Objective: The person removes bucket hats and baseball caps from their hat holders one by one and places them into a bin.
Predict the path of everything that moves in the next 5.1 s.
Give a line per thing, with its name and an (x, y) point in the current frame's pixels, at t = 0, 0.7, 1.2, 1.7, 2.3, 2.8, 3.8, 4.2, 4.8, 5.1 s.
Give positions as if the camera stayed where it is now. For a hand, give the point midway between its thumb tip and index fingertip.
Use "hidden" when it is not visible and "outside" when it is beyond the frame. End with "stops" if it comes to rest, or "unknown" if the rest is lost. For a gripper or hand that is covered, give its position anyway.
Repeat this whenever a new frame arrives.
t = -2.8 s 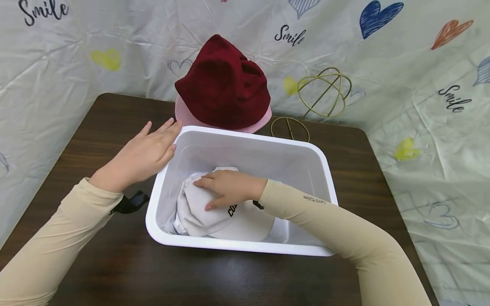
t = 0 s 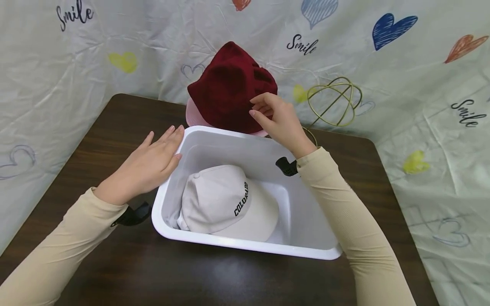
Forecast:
dark red bucket hat: (232, 88) (232, 88) (229, 89) (230, 89) (234, 89) (238, 88) (241, 87) stops
right hand: (258, 108) (259, 84) (254, 82) (258, 83) (266, 74) (275, 69) (275, 65) (274, 66) (266, 70) (267, 69)

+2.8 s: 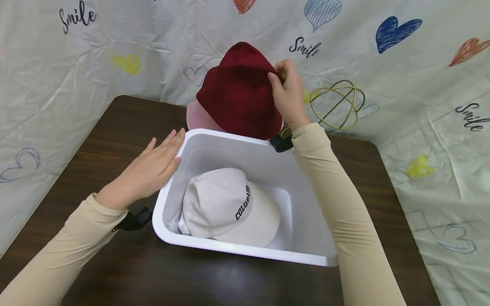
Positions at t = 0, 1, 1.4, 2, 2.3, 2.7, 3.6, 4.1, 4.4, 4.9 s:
dark red bucket hat: (240, 91) (244, 90) (245, 90) (245, 93) (246, 92) (250, 92) (253, 105) (246, 113) (242, 114) (246, 134)
right hand: (277, 72) (278, 68) (277, 69) (269, 73) (269, 71) (276, 72) (282, 100) (276, 124) (270, 129) (260, 159)

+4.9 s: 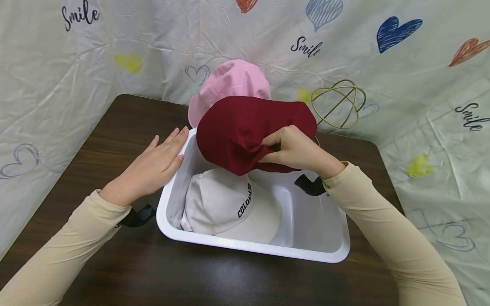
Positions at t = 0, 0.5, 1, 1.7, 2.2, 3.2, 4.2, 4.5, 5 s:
dark red bucket hat: (249, 132) (250, 142) (250, 153) (243, 178) (239, 189) (234, 192) (237, 203) stops
right hand: (263, 157) (265, 177) (259, 194) (263, 224) (257, 231) (251, 226) (221, 205) (215, 209) (210, 210)

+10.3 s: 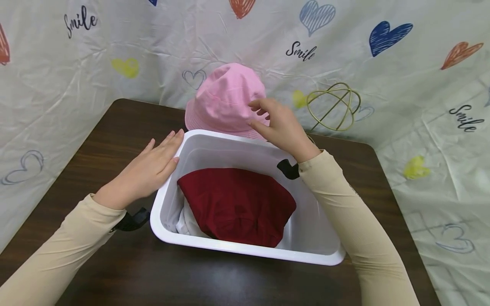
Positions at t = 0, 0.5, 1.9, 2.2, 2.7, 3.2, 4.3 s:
right hand: (256, 115) (258, 92) (252, 82) (252, 84) (252, 82) (256, 72) (253, 67)

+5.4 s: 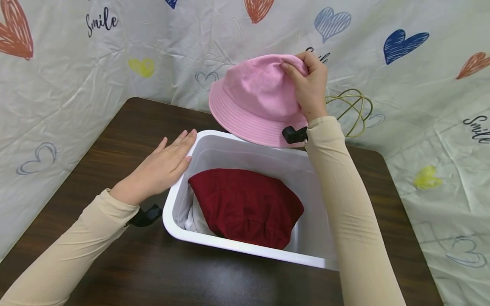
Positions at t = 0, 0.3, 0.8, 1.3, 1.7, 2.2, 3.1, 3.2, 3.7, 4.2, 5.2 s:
pink bucket hat: (259, 100) (261, 104) (265, 108) (272, 99) (267, 102) (265, 112) (255, 124) (258, 131) (256, 161) (257, 174) (259, 183)
right hand: (290, 63) (290, 71) (292, 82) (307, 67) (300, 70) (294, 101) (286, 173) (285, 182) (283, 216) (281, 235) (252, 185)

